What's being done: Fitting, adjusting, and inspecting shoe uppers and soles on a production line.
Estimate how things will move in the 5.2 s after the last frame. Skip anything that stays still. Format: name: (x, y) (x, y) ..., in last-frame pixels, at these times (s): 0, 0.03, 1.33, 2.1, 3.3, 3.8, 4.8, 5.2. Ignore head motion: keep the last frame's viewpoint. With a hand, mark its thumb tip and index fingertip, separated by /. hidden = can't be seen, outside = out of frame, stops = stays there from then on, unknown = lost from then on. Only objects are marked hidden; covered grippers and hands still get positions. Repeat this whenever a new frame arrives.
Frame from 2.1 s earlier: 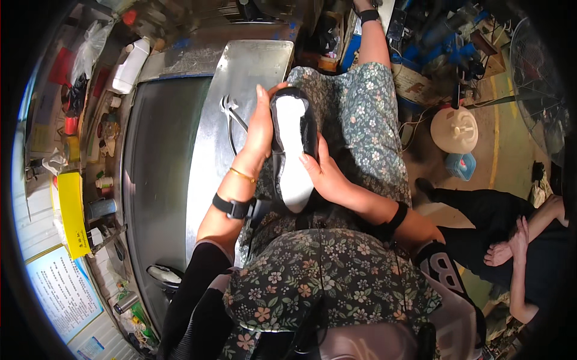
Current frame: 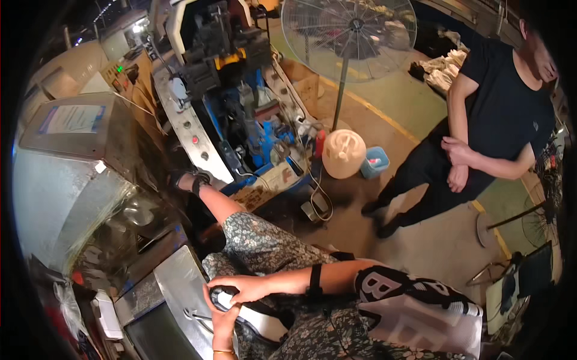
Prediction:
black shoe with white insole: (252, 315) (250, 315) (135, 244) stops
black shoe with white insole: hidden hidden hidden outside (246, 319) (239, 310) (230, 309) (232, 314)
left hand: (227, 306)/(207, 287) (220, 305)/(208, 285) (149, 259)/(138, 256) outside (234, 303)/(209, 287) (215, 297)/(199, 282) (202, 302)/(210, 297) (229, 318)/(223, 315)
right hand: (236, 303)/(208, 285) (236, 303)/(208, 284) (268, 266)/(264, 263) (258, 262)/(255, 258) (220, 301)/(206, 292) (238, 296)/(235, 292) (237, 298)/(233, 282) (236, 301)/(235, 283)

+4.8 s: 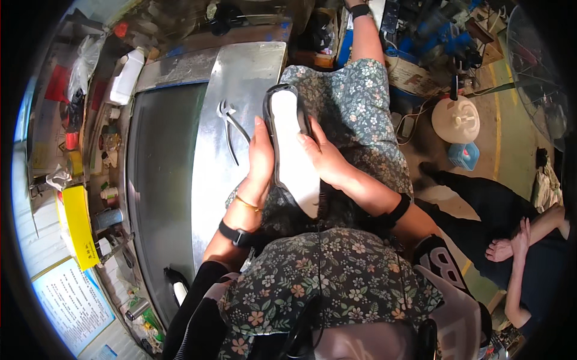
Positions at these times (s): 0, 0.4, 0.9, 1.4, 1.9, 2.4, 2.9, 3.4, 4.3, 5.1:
black shoe with white insole: (293, 148) (288, 155) (289, 158) (300, 164) (302, 158) (168, 105) (200, 29) (198, 16) stops
left hand: (256, 114)/(266, 115) (271, 153)/(262, 143) (269, 92)/(290, 95) (288, 115)/(295, 106) (257, 94)/(274, 94) (143, 99)/(148, 86) (206, 29)/(205, 24) (240, 145)/(239, 130) (229, 190)/(217, 179) (224, 184)/(214, 174)
right hand: (299, 139)/(305, 119) (296, 141)/(305, 121) (301, 149)/(308, 125) (295, 108)/(288, 106) (282, 141)/(277, 104) (351, 117)/(346, 111) (363, 121)/(361, 112) (368, 121)/(365, 114) (443, 85)/(452, 76) (438, 74)/(450, 71)

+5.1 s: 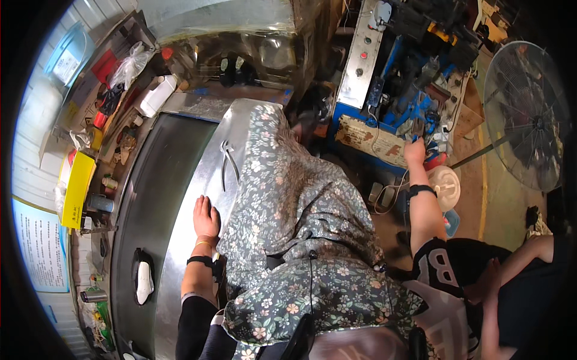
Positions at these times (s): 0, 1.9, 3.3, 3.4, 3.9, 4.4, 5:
black shoe with white insole: (143, 276) (143, 273) (172, 136) (255, 193) (271, 196) (275, 184) (269, 198)
left hand: (212, 210)/(206, 199) (151, 246)/(137, 241) (130, 161)/(123, 146) (230, 176)/(222, 150) (262, 185)/(241, 145) (269, 175)/(260, 136) (259, 174)/(252, 151)
right hand: (407, 139)/(419, 137) (419, 152)/(432, 146) (183, 202)/(173, 132) (242, 182)/(255, 148) (252, 172)/(248, 150) (287, 193)/(291, 170) (287, 175)/(281, 190)

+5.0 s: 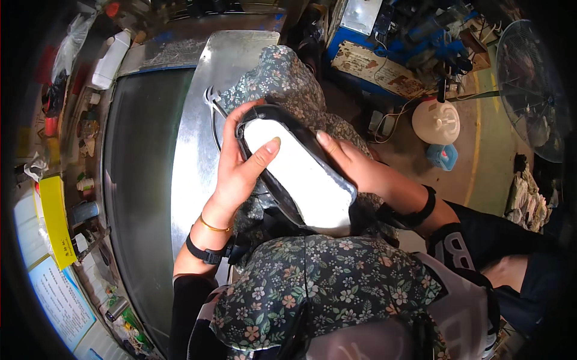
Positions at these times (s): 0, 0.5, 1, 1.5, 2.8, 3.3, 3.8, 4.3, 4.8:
black shoe with white insole: (296, 171) (294, 151) (282, 156) (272, 173) (342, 129) (313, 89) outside (224, 2) (224, 2)
black shoe with white insole: hidden hidden hidden hidden hidden hidden (123, 272) (123, 272) (137, 260)
left hand: (279, 141)/(260, 103) (279, 134)/(257, 97) (222, 127)/(237, 104) (258, 167)/(228, 132) (370, 188)/(379, 113) (240, 70)/(222, 63) (246, 67)/(227, 61) (236, 78)/(233, 65) (156, 263)/(155, 278)
right hand: (316, 134)/(302, 148) (318, 128)/(297, 140) (298, 139)/(283, 119) (288, 160)/(289, 121) (374, 109)/(340, 99) (388, 93)/(357, 79) (253, 20)/(256, 12) (277, 155)/(270, 151) (275, 152)/(270, 150)

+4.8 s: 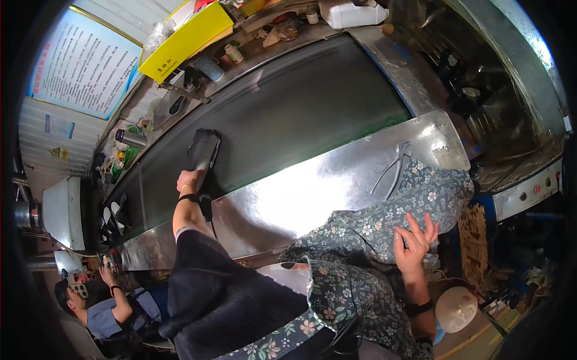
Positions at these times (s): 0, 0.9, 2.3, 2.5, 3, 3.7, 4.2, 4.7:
black shoe with white insole: (203, 153) (410, 292) (421, 289) (422, 296) (427, 292) (437, 284) (426, 295) (446, 338)
left hand: (207, 169)/(190, 173) (428, 280)/(466, 221) (446, 265)/(473, 228) (444, 269)/(474, 236) (444, 264)/(472, 233) (460, 252)/(481, 228) (434, 241)/(447, 214) (421, 216)/(416, 197)
right hand: (398, 235)/(397, 231) (468, 257)/(476, 230) (464, 256)/(474, 243) (465, 264)/(475, 251) (459, 262)/(473, 247) (446, 275)/(446, 265) (430, 256)/(438, 240) (409, 257)/(435, 241)

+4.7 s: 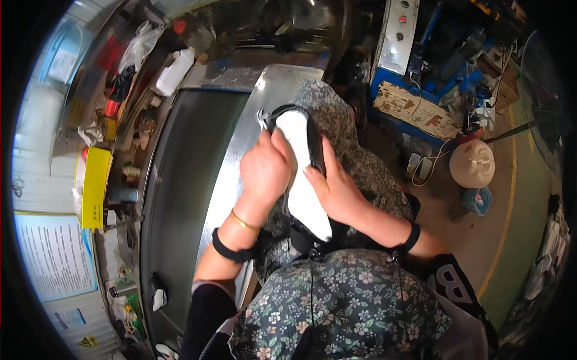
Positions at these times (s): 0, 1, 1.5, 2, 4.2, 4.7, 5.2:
black shoe with white insole: (303, 173) (321, 181) (312, 171) (371, 198) (295, 49) stops
left hand: (281, 139)/(273, 133) (320, 127)/(324, 118) (321, 135)/(321, 116) (357, 163)/(366, 137) (285, 127)/(275, 115) unknown
right hand: (309, 171)/(327, 140) (338, 118)/(321, 113) (327, 129)/(313, 115) (422, 196)/(389, 177) unknown

